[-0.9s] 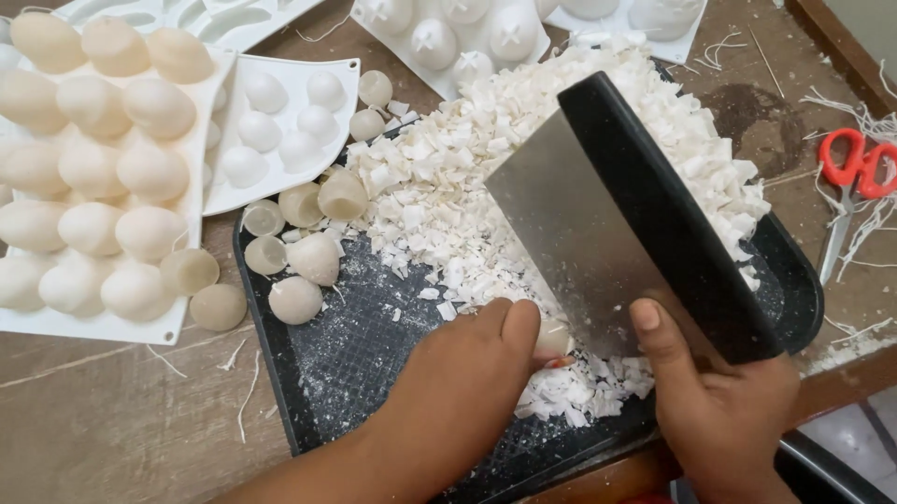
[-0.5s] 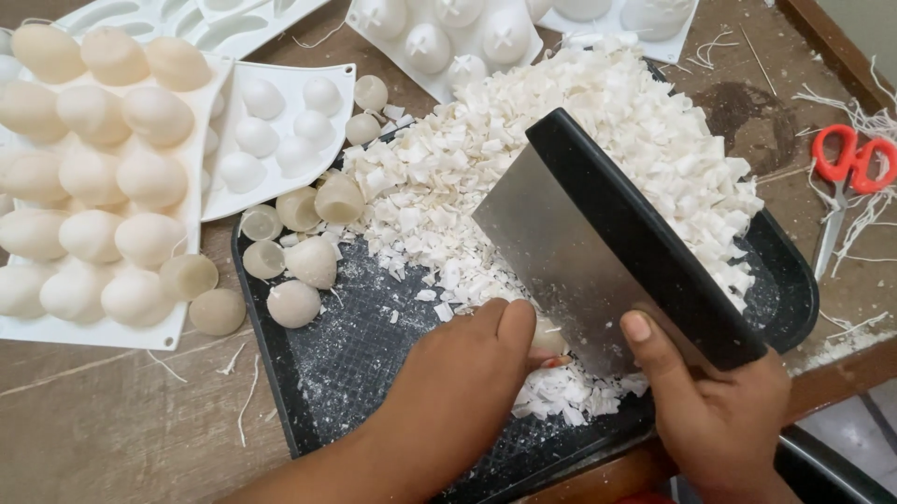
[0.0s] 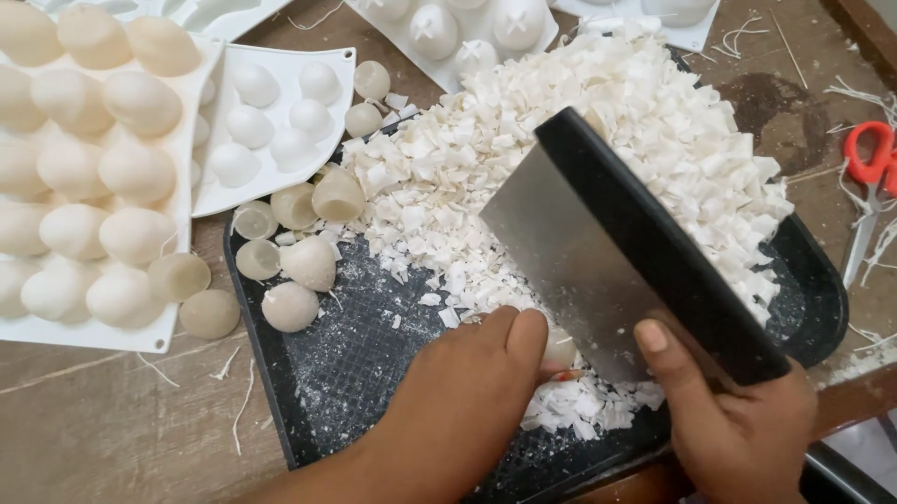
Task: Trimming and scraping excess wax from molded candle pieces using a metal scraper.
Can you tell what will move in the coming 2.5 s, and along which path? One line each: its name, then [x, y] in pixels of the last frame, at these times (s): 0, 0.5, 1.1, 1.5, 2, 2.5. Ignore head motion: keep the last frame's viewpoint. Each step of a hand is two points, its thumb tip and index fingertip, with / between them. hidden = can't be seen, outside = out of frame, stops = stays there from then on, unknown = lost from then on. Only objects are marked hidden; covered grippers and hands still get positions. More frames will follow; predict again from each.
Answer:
metal scraper with black handle: [628, 255] [633, 257] [593, 260] [558, 246] [572, 212] [722, 205]
left hand: [554, 371]/[520, 356] [550, 367]/[523, 350] [538, 364]/[523, 342] [549, 357]/[527, 339] [542, 360]/[531, 344] [559, 383]/[535, 365]
right hand: [645, 339]/[653, 313] [658, 337]/[674, 309] [610, 335]/[630, 310] [582, 323]/[595, 301] [593, 286]/[600, 276] [758, 269]/[751, 253]

